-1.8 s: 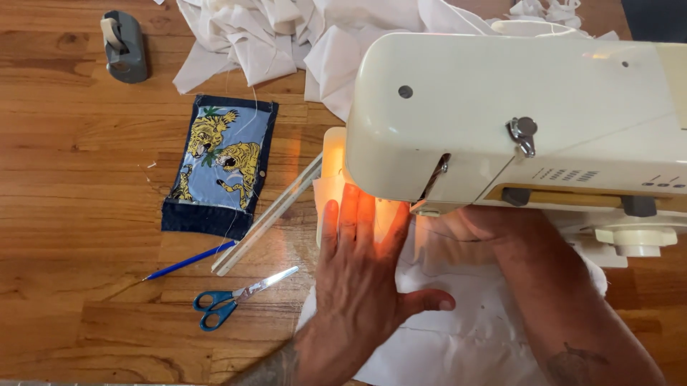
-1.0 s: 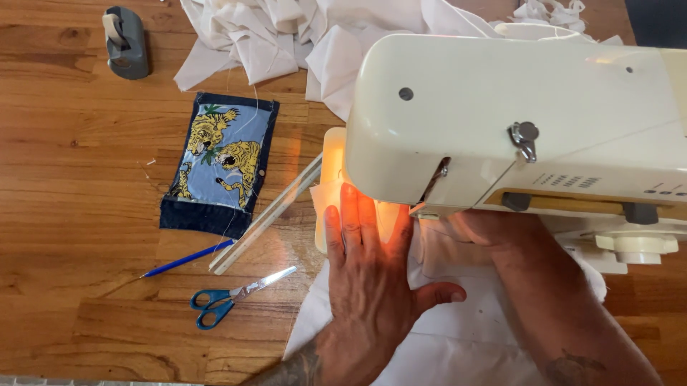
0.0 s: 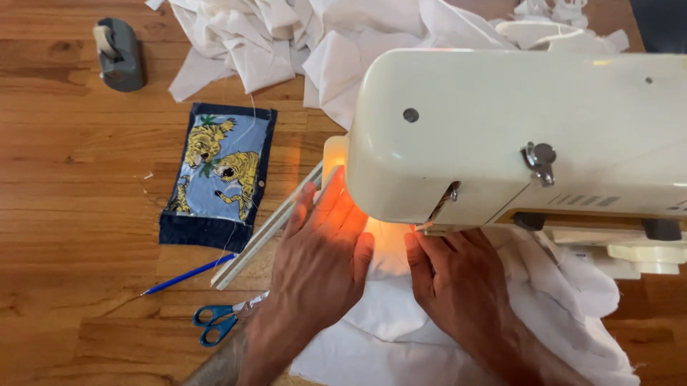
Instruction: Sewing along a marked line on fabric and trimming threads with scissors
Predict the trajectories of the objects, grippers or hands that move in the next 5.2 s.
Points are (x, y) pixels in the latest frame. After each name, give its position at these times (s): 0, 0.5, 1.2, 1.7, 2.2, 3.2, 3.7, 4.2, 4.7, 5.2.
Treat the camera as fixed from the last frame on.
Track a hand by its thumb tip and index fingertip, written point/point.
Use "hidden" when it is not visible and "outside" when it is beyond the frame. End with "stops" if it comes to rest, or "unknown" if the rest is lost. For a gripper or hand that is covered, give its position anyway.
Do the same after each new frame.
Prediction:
white fabric piece with blue marked lines: (413, 311) (413, 306) (418, 307) (417, 304) (410, 297) (403, 289) (410, 295) (419, 314) (413, 301) (443, 298)
left hand: (361, 240)/(373, 190) (371, 243)/(371, 193) (367, 227)/(373, 184) (353, 223)/(359, 222) (345, 213)/(374, 191) (351, 189)/(381, 174) (319, 85)/(430, 129) (331, 208)/(345, 128) (373, 239)/(337, 166) (358, 222)/(317, 169)
right hand: (410, 237)/(414, 239) (419, 238)/(435, 264) (429, 231)/(444, 251) (429, 224)/(440, 237) (429, 223)/(441, 242) (429, 228)/(438, 236) (435, 275)/(427, 252) (407, 281)/(409, 240) (424, 275)/(408, 268) (548, 320)/(524, 315)

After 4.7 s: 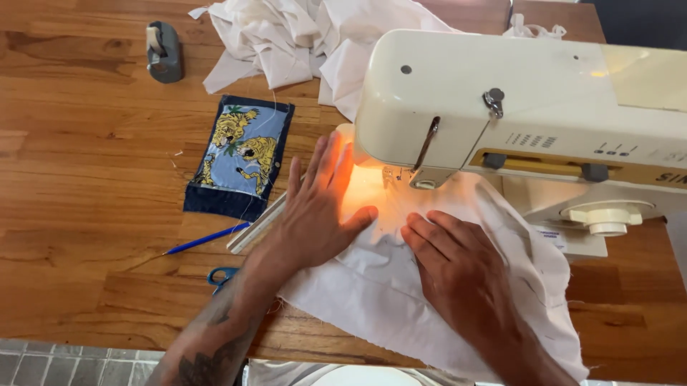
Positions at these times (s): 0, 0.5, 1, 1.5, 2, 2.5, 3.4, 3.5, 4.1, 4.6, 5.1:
white fabric piece with blue marked lines: (408, 263) (434, 257) (425, 248) (417, 256) (431, 245) (439, 237) (441, 239) (441, 239) (389, 254) stops
blue thread snips: hidden hidden hidden hidden hidden hidden (396, 289) (409, 258) (408, 199) (412, 200) (425, 202)
left hand: (375, 211)/(347, 148) (363, 194)/(329, 149) (264, 284)/(259, 260) (199, 252)/(201, 245) (340, 314)/(323, 281) (418, 308)/(436, 267) (380, 277)/(376, 269) (372, 250)/(369, 233) (368, 208)/(333, 186) (368, 208)/(336, 186) (360, 205)/(335, 186)
right hand: (419, 238)/(405, 231) (517, 254)/(498, 253) (417, 314)/(413, 302) (370, 340)/(364, 331) (411, 296)/(411, 287) (449, 258)/(446, 246) (394, 304)/(399, 273) (412, 275)/(412, 252) (402, 202)/(415, 198) (409, 204)/(418, 203) (424, 209)/(434, 200)

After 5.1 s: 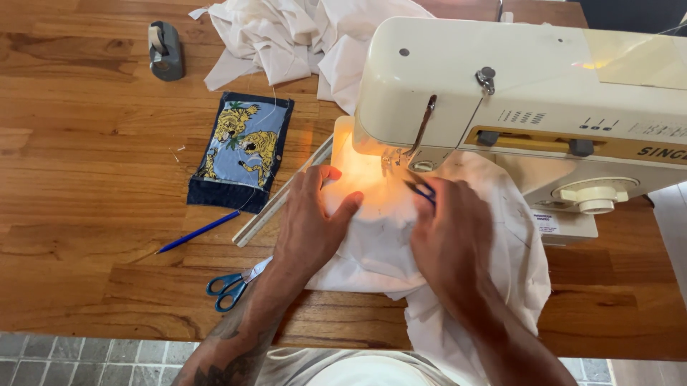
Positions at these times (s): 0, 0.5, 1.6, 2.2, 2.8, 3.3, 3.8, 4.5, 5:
white fabric piece with blue marked lines: (392, 236) (353, 276) (359, 264) (341, 265) (325, 262) (320, 282) (341, 259) (364, 316) (349, 311)
blue thread snips: (422, 189) (370, 238) (407, 191) (379, 184) (377, 182) (412, 227) hidden hidden hidden
left hand: (359, 193)/(334, 176) (358, 181)/(348, 156) (355, 160)/(341, 161) (349, 155)/(340, 159) (345, 157)/(339, 160) (307, 185)/(295, 193) (362, 282)/(375, 260) (357, 284)/(349, 279) (296, 258)/(299, 261)
right hand: (421, 196)/(430, 187) (365, 246)/(351, 220) (391, 193)/(408, 183) (372, 188)/(390, 192) (381, 188)/(390, 175) (417, 220)/(423, 205) (438, 283)/(431, 248) (413, 261)/(400, 233) (409, 271)/(404, 256)

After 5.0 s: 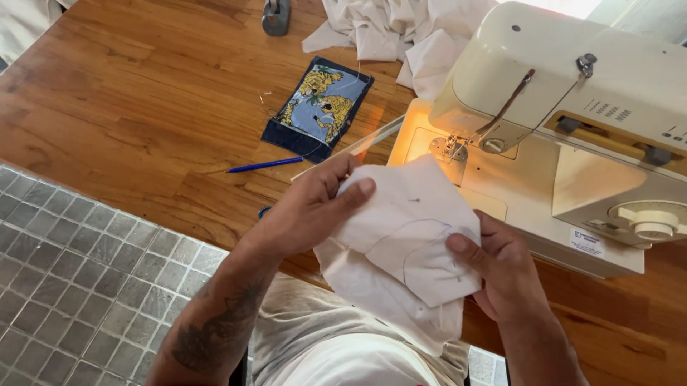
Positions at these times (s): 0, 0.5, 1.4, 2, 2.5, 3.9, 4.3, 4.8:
white fabric piece with blue marked lines: (403, 241) (403, 250) (390, 247) (392, 244) (397, 255) (400, 265) (398, 264) (405, 260)
left hand: (370, 184)/(368, 191) (388, 258)/(394, 253) (390, 254)/(390, 232) (375, 252)/(371, 249) (369, 244)/(369, 251) (388, 235)/(377, 253) (384, 232)/(375, 249) (389, 253)/(377, 251)
right hand: (453, 241)/(449, 229) (444, 251)/(444, 248) (416, 248)/(411, 250) (429, 235)/(427, 243) (446, 231)/(440, 236) (452, 236)/(448, 238) stops

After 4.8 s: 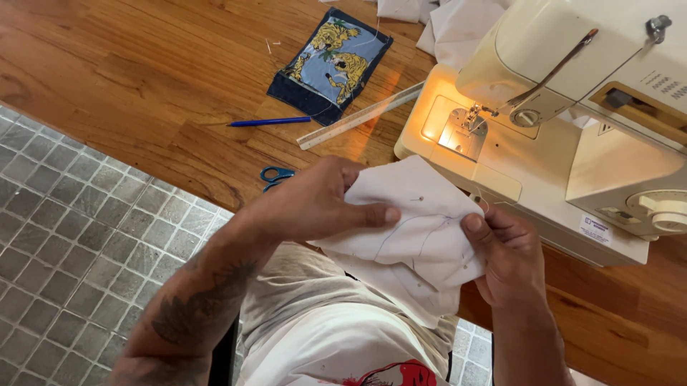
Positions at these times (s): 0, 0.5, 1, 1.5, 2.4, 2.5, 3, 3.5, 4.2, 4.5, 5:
white fabric piece with blue marked lines: (413, 231) (404, 227) (404, 221) (405, 220) (405, 232) (405, 232) (404, 234) (398, 234) (397, 232) (387, 216) (385, 218)
blue thread snips: hidden (493, 225) (505, 245) (478, 259) (489, 263) (477, 273) (453, 277) (452, 272) (445, 270) (430, 253) (444, 268)
left hand: (401, 220)/(386, 218) (401, 190)/(389, 205) (403, 179)/(374, 193) (397, 190)/(396, 206) (379, 219)/(387, 211) (376, 218)/(387, 208) (376, 228)/(392, 214) (377, 232)/(392, 223) (375, 233)/(390, 223) (395, 235)/(398, 224) (393, 234)/(389, 221)
right hand: (466, 213)/(462, 213) (491, 234)/(497, 219) (508, 255)/(510, 239) (483, 240)/(497, 225) (506, 276)/(511, 264) (484, 287)/(494, 274) (447, 283)/(458, 259) (437, 273)/(448, 254) (429, 270)/(439, 250) (415, 258)/(427, 237) (430, 272)/(439, 244)

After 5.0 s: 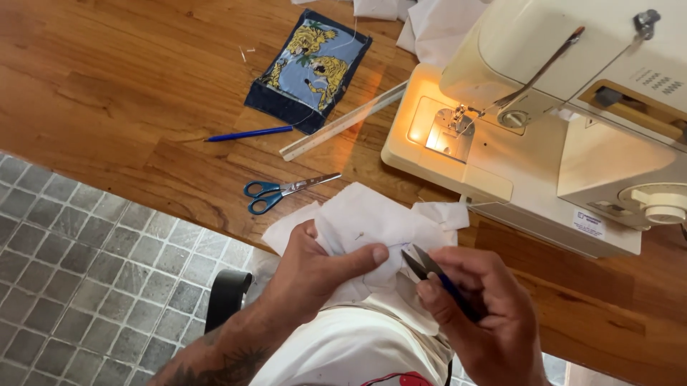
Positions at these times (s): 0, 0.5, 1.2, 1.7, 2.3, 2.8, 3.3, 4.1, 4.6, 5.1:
white fabric piece with blue marked lines: (376, 236) (378, 231) (369, 223) (375, 225) (371, 226) (372, 226) (373, 220) (378, 225) (376, 229) (376, 231)
blue thread snips: (440, 281) (466, 275) (442, 244) (446, 243) (440, 247) (435, 245) (415, 254) (416, 251) (405, 258) (403, 258)
left hand: (385, 253)/(381, 237) (387, 246)/(381, 233) (375, 228)/(375, 217) (382, 229)/(383, 218) (382, 228)/(380, 227) (383, 227)/(379, 228) (383, 224)/(375, 222) (373, 219)/(372, 229) (376, 222)/(375, 229) (375, 224)/(368, 236)
right hand: (426, 291)/(433, 259) (453, 278)/(458, 259) (442, 246)/(440, 228) (447, 245)/(443, 226) (438, 254)/(442, 233) (442, 254)/(439, 232) (411, 256)/(400, 231) (427, 247)/(402, 275) (414, 256)/(390, 277) (412, 256)/(390, 277)

